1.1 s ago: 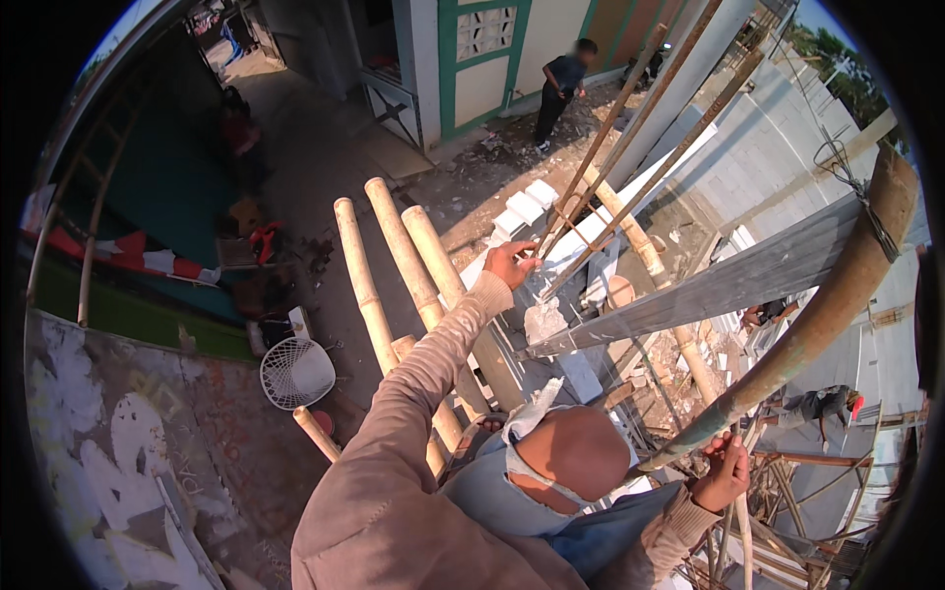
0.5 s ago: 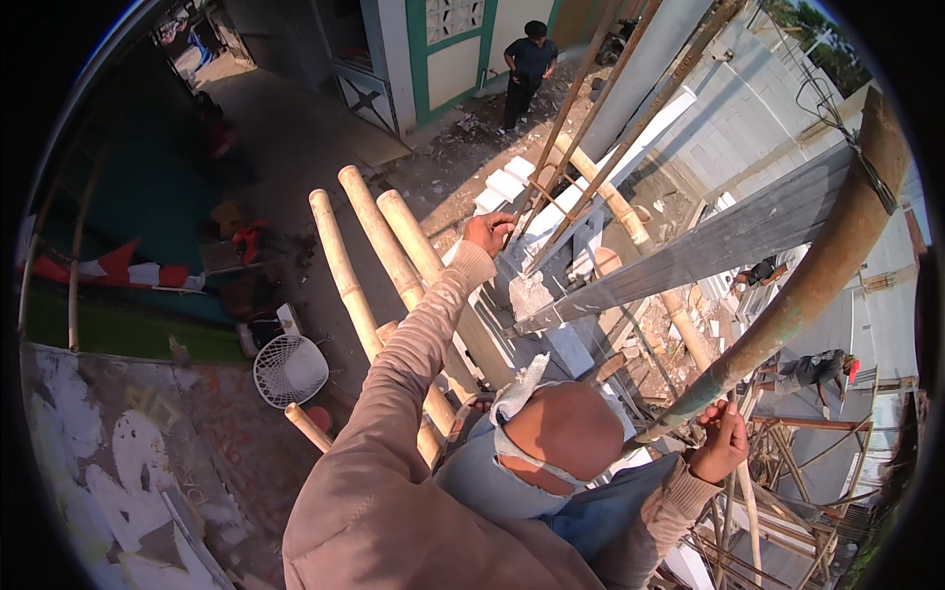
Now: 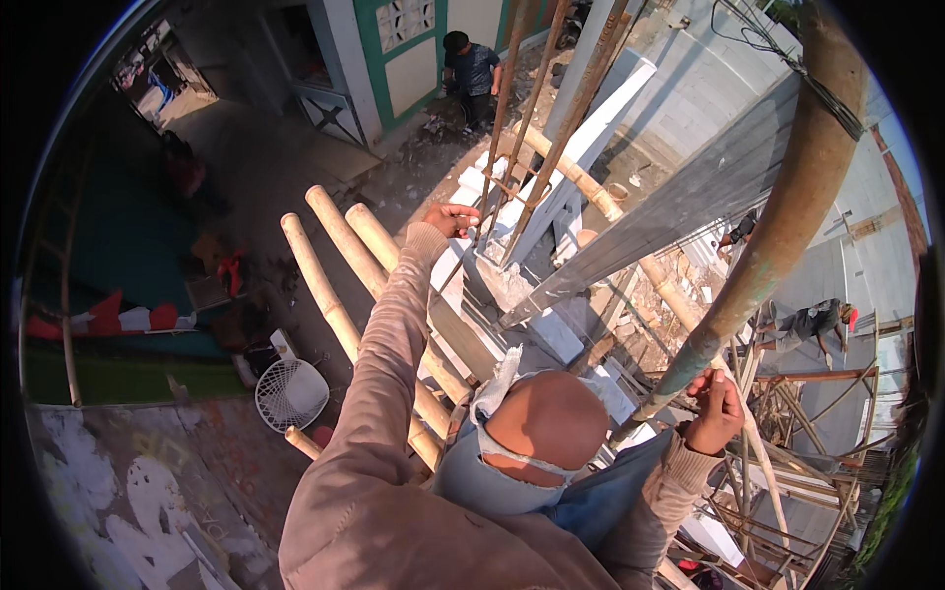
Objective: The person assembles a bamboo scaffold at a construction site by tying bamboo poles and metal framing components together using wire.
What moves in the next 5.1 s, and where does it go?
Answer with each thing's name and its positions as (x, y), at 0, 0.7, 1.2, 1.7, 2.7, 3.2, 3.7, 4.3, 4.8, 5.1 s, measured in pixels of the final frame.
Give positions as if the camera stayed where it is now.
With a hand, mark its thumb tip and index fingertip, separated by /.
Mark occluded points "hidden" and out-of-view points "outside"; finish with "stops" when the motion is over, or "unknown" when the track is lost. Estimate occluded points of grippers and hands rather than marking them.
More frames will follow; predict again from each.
left hand: (476, 220)/(478, 215) (481, 226)/(476, 227) (496, 239)/(493, 222) (472, 226)/(468, 204) (480, 207)/(485, 213) (475, 205)/(483, 209) (475, 210)/(480, 207) (477, 208)/(479, 206) (476, 208)/(475, 225) (487, 203)/(474, 219)

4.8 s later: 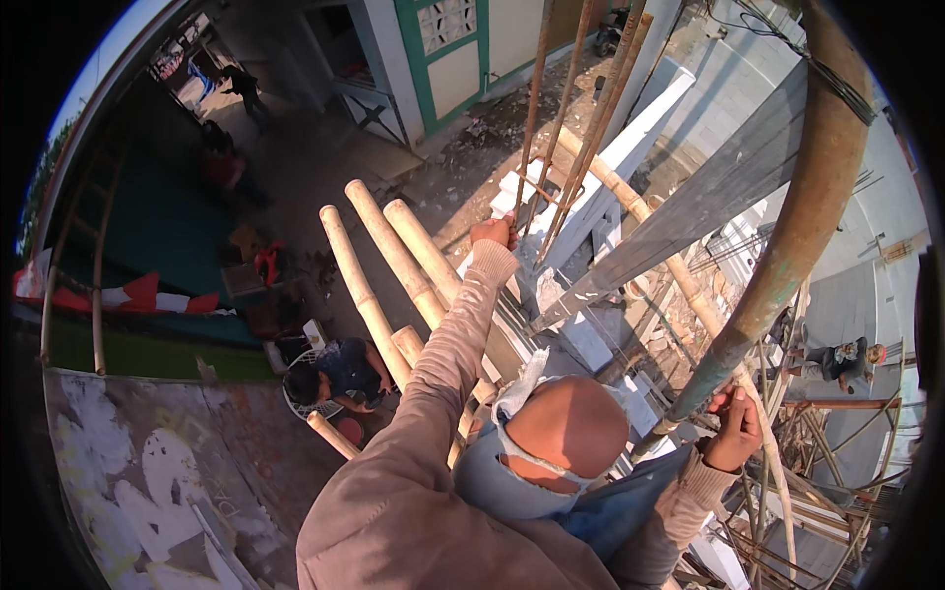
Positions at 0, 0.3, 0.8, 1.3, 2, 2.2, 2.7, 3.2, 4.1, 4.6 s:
thin tie wire: (737, 391) (737, 390) (736, 391) (735, 388) (734, 386) (730, 383) (739, 388) (735, 383) (735, 395) (722, 440)
left hand: (511, 210)/(510, 227) (523, 205)/(509, 221) (508, 212)/(504, 215) (510, 209)/(502, 212) (516, 209)/(502, 216) (512, 207)/(506, 222) (519, 209)/(523, 211) (518, 219)/(515, 234) (504, 209)/(508, 215) (467, 349)/(464, 358)
right hand: (742, 392)/(728, 389) (743, 393)/(730, 390) (742, 392)/(728, 390) (743, 390)/(728, 389) (739, 388)/(723, 387) (736, 385)/(720, 385) (743, 386)/(728, 388) (740, 383)/(724, 385) (743, 397)/(727, 396) (729, 429)/(719, 445)

